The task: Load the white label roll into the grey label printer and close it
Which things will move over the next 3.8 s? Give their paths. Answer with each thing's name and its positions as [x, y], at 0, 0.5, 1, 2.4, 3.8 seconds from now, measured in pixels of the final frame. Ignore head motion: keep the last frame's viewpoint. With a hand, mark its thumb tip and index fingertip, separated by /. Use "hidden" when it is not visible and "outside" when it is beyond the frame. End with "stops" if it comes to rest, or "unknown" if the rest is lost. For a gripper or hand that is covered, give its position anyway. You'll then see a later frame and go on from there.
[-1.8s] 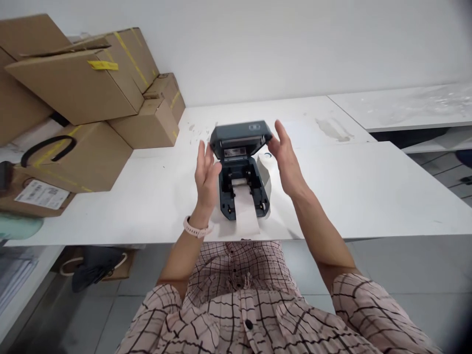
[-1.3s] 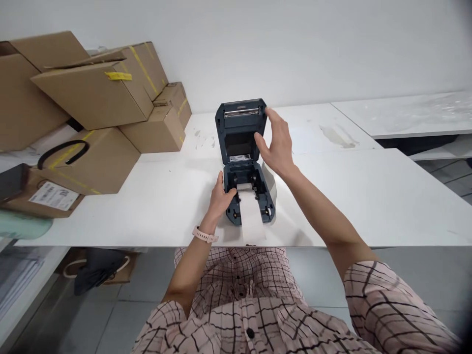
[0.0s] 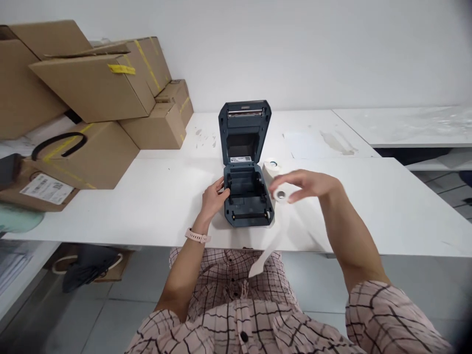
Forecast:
small narrow paper roll: [281, 197] [301, 191] stops
large white label roll: [272, 168] [272, 168] [271, 167] [245, 184] [245, 184]
left hand: [228, 189]/[224, 176] [228, 188]/[224, 175] [230, 190]/[228, 176] [228, 189]/[228, 176] [241, 218]/[214, 198]
right hand: [286, 203]/[267, 192] [302, 197]/[299, 188] [271, 179]/[265, 166] [247, 224]/[237, 202] unknown

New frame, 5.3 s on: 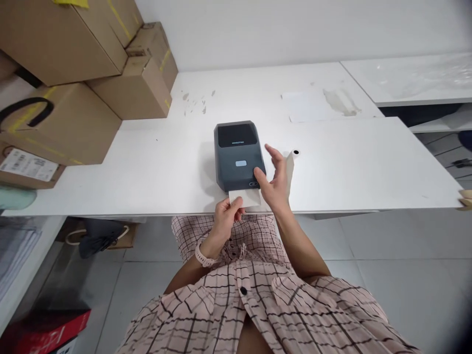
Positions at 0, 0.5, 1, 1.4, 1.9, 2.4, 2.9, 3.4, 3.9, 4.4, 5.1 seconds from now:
grey label printer: [239, 156] [239, 156] [239, 157] [239, 157] [240, 142] [236, 130] stops
small narrow paper roll: [294, 155] [294, 155] [294, 155] [294, 155] [294, 155] [294, 155] [294, 155] [294, 155] [294, 155] [292, 140] [236, 156]
large white label roll: [237, 150] [237, 150] [237, 150] [237, 150] [237, 150] [237, 150] [236, 152] [279, 121] [270, 137] stops
left hand: [244, 194]/[241, 209] [238, 197]/[234, 211] [219, 180]/[214, 168] [216, 184]/[212, 168] [204, 146]/[205, 127] [223, 158]/[221, 147] [218, 160]/[222, 157] [218, 160]/[223, 157] [218, 159]/[223, 155] [219, 159]/[223, 152] [222, 158]/[221, 148]
right hand: [258, 168]/[267, 143] [240, 177]/[232, 152] [244, 184]/[249, 162] [263, 180]/[266, 158] [275, 130]/[273, 98] [238, 70]/[242, 22] [235, 163]/[214, 136] [278, 136]/[270, 90] [286, 139]/[281, 118] [283, 149]/[271, 141] [245, 164]/[228, 166]

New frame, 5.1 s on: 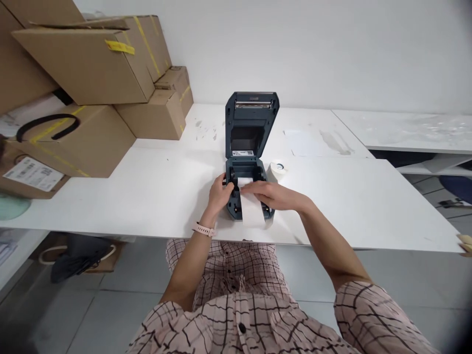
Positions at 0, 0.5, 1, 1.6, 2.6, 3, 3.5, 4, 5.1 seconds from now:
grey label printer: [248, 158] [248, 158] [248, 158] [251, 170] [250, 182] [250, 182] [250, 182] [251, 185] [248, 157]
left hand: [231, 183]/[230, 173] [238, 180]/[233, 170] [240, 180]/[233, 171] [215, 189]/[215, 183] [234, 216]/[230, 217] [257, 221]/[252, 238] [235, 221]/[234, 235] [238, 213]/[224, 192] [238, 184]/[228, 160]
right hand: [256, 193]/[238, 192] [257, 227]/[245, 213] [276, 215]/[260, 193] [294, 132]/[270, 123] [269, 198]/[258, 182] [269, 197]/[258, 183] [250, 205]/[249, 194] [263, 210]/[269, 191] [246, 173]/[240, 172]

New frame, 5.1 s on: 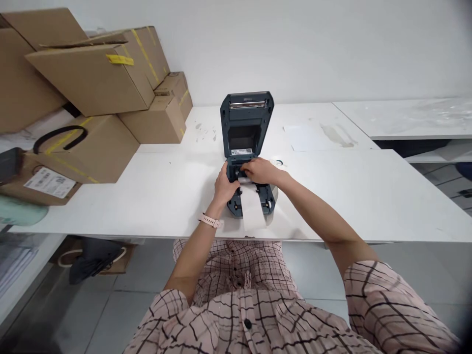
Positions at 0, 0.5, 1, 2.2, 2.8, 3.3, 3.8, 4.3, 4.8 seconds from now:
grey label printer: [246, 156] [246, 156] [246, 156] [246, 156] [246, 156] [246, 156] [246, 156] [250, 179] [249, 180]
small narrow paper roll: [246, 180] [252, 178] [300, 179] hidden [298, 180] stops
large white label roll: [278, 164] [278, 164] [278, 164] [246, 175] stops
left hand: [238, 183]/[228, 160] [234, 183]/[225, 160] [232, 184]/[225, 162] [234, 184]/[223, 163] [234, 184]/[226, 163] [234, 182]/[227, 163] [247, 197]/[227, 179] [219, 190]/[212, 177] [240, 197]/[223, 181]
right hand: [246, 172]/[241, 171] [253, 188]/[239, 181] [300, 185]/[298, 177] [245, 188]/[238, 172] [243, 204]/[235, 186] [239, 226]/[234, 199] [280, 106]/[274, 88] [279, 177]/[263, 162] [266, 203]/[257, 186]

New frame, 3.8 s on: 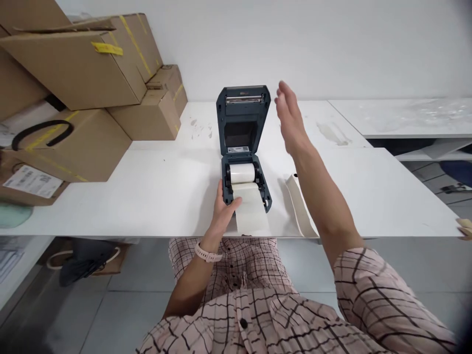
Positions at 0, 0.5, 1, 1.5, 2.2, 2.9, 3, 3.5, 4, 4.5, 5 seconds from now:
grey label printer: [243, 154] [246, 177] [245, 178] [247, 178] [247, 178] [247, 178] [246, 180] [246, 166] [242, 156] stops
large white label roll: [243, 173] [243, 173] [243, 173] [243, 173] [243, 173] [243, 173] [243, 173] [243, 173] [243, 173] [242, 175] [282, 155]
left hand: [243, 195]/[223, 178] [214, 189]/[208, 175] [235, 195]/[218, 180] [251, 218]/[250, 231] [235, 216]/[235, 234] [230, 201]/[228, 177] [224, 198]/[216, 176] [212, 164]/[205, 143] [229, 181]/[224, 168] [226, 183]/[230, 179] [227, 182]/[231, 175]
right hand: [276, 102]/[270, 83] [275, 175]/[259, 160] [262, 201]/[252, 184] [248, 208]/[247, 185] [256, 202]/[253, 185] [279, 195]/[270, 180] [281, 194]/[271, 179] [283, 155]/[278, 132] [249, 131]/[257, 99] [240, 186]/[221, 157] [279, 165]/[277, 133]

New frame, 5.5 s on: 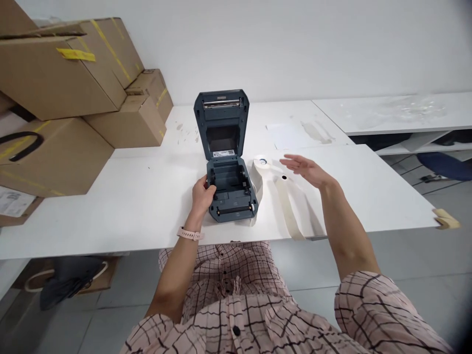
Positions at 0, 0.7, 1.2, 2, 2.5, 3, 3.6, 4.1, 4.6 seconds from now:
grey label printer: [227, 159] [227, 159] [227, 159] [227, 159] [229, 160] [230, 185] stops
small narrow paper roll: [282, 181] [229, 180] [229, 185] [229, 185] [229, 185] hidden hidden hidden hidden
left hand: [213, 188]/[217, 178] [215, 188]/[217, 180] [219, 184]/[214, 174] [222, 182]/[213, 172] [208, 206]/[210, 195] [218, 194]/[203, 180] [223, 195]/[215, 182] [238, 225]/[237, 244] [236, 228]/[236, 244]
right hand: [287, 170]/[281, 158] [228, 184]/[224, 178] [233, 219]/[228, 207] [239, 217]/[228, 199] [257, 84]/[233, 87] [247, 204]/[236, 192] [252, 202]/[243, 184] [250, 202]/[241, 186] [238, 205]/[234, 188]

